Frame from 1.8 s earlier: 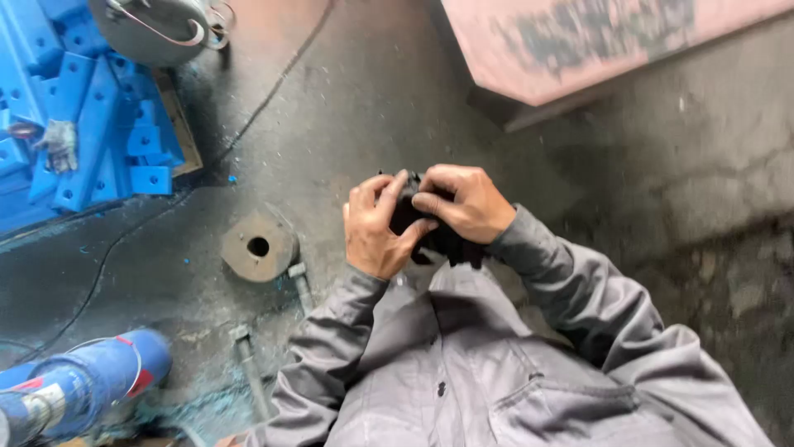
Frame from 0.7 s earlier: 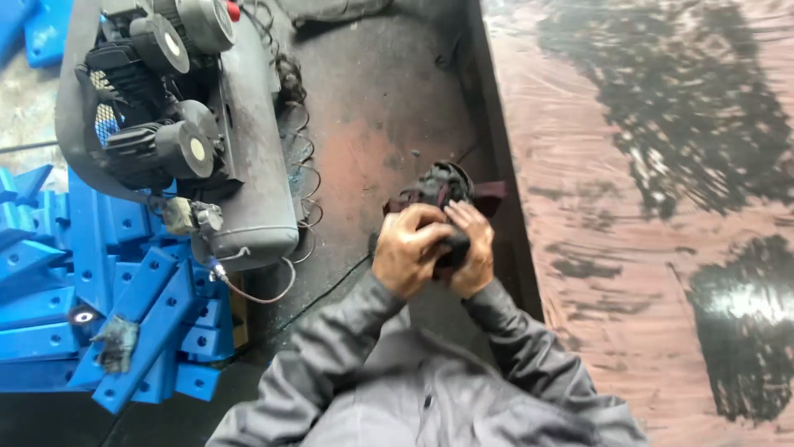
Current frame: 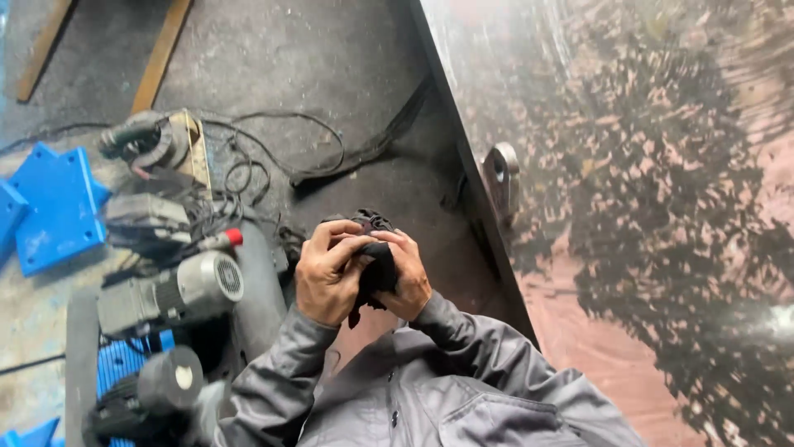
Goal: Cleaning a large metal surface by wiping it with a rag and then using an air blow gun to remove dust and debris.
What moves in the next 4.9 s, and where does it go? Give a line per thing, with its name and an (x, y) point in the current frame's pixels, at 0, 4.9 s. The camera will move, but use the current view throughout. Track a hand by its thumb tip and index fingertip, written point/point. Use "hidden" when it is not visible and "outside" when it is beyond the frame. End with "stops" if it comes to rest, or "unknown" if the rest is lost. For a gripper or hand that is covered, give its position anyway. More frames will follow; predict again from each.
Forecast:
dark grey and maroon rag bundle: (370, 261) outside
right hand: (368, 287)/(366, 247) outside

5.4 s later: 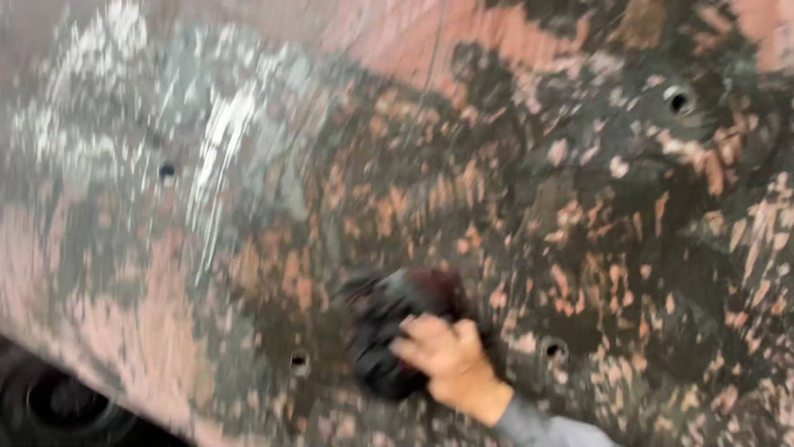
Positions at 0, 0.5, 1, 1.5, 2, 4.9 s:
dark grey and maroon rag bundle: (399, 328) (426, 198) (212, 446) (215, 403) (406, 252) (40, 145)
right hand: (429, 352)/(400, 334) (393, 231)/(407, 211) outside outside/(221, 425) (397, 276)/(412, 253) (54, 199)/(50, 189)

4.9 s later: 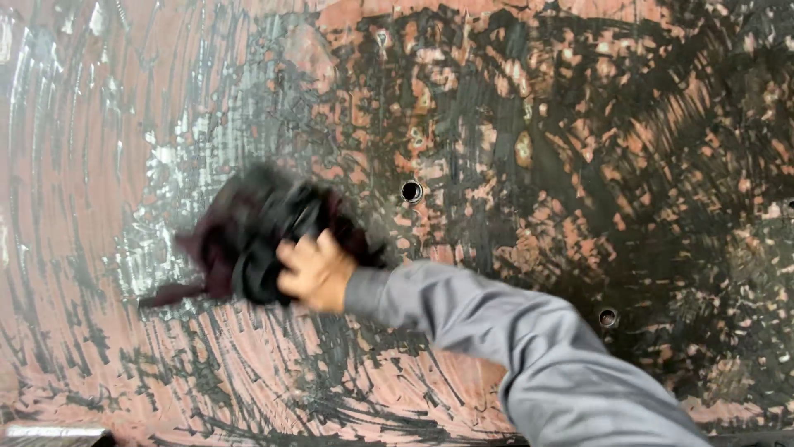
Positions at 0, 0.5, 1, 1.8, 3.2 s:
dark grey and maroon rag bundle: (267, 236) (282, 216) (677, 194) outside outside
right hand: (305, 287)/(299, 278) (318, 225)/(296, 221) (668, 230)/(695, 223) outside outside

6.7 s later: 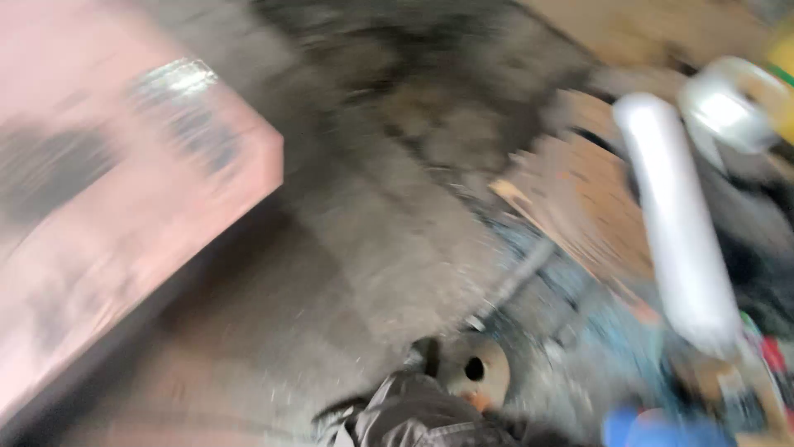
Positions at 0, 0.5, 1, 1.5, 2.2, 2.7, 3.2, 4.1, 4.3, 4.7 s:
dark air hose: hidden (229, 438) (229, 438) (229, 438) (229, 438) outside outside outside outside outside
right hand: (669, 301)/(661, 289) (265, 314)/(262, 320) (176, 288)/(188, 292) outside outside outside outside outside outside outside

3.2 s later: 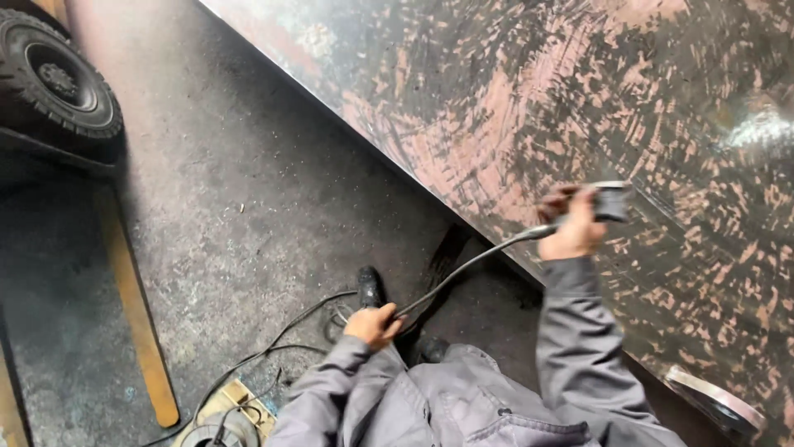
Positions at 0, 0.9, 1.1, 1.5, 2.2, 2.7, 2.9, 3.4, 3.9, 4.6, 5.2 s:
air blow gun with long nozzle: (598, 204) (508, 109) (511, 64) (484, 39) (509, 32) (473, 43) (444, 32) outside outside outside outside
dark air hose: (453, 273) (422, 204) (428, 161) (438, 138) (442, 129) (430, 134) (402, 129) (296, 98) (237, 29) outside outside
left hand: (401, 310)/(389, 308) (350, 187)/(343, 183) (364, 157)/(354, 158) (369, 146)/(359, 146) (369, 140)/(361, 141) (354, 137)/(347, 138) (329, 134)/(322, 136) (230, 125)/(225, 128) (171, 73)/(169, 79) (150, 14)/(148, 19) (150, 13)/(148, 17)
right hand: (586, 185)/(561, 187) (493, 107)/(487, 123) (499, 59)/(481, 75) (479, 32)/(474, 59) (499, 28)/(495, 57) (466, 37)/(467, 67) (436, 23)/(440, 55) outside/(333, 6) outside outside outside

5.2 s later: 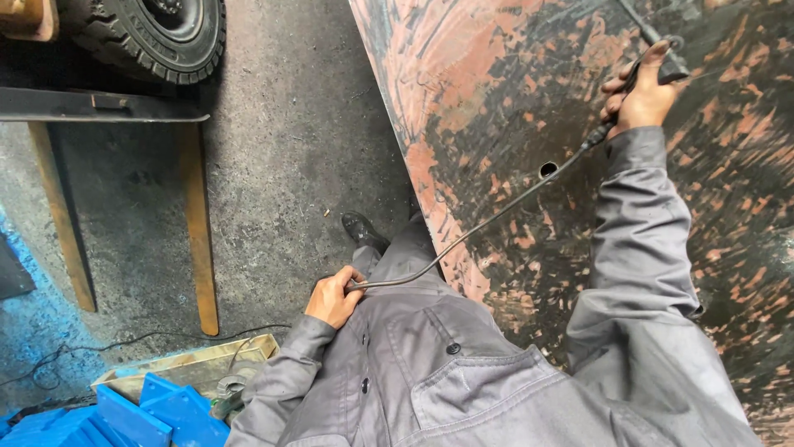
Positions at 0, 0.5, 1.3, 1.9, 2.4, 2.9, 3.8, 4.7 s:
air blow gun with long nozzle: (660, 57) (518, 179) (539, 95) (514, 33) outside (643, 135) outside outside
dark air hose: (465, 236) (473, 296) (453, 266) (389, 199) (323, 129) (401, 102) outside outside
left hand: (364, 287)/(359, 281) (372, 284)/(366, 279) (364, 262)/(356, 256) (291, 165)/(288, 156) (229, 67)/(227, 66) outside outside outside
right hand: (655, 49)/(621, 78) (504, 173)/(504, 190) (525, 92)/(518, 123) (510, 7)/(501, 48) outside (644, 116)/(606, 127) outside outside

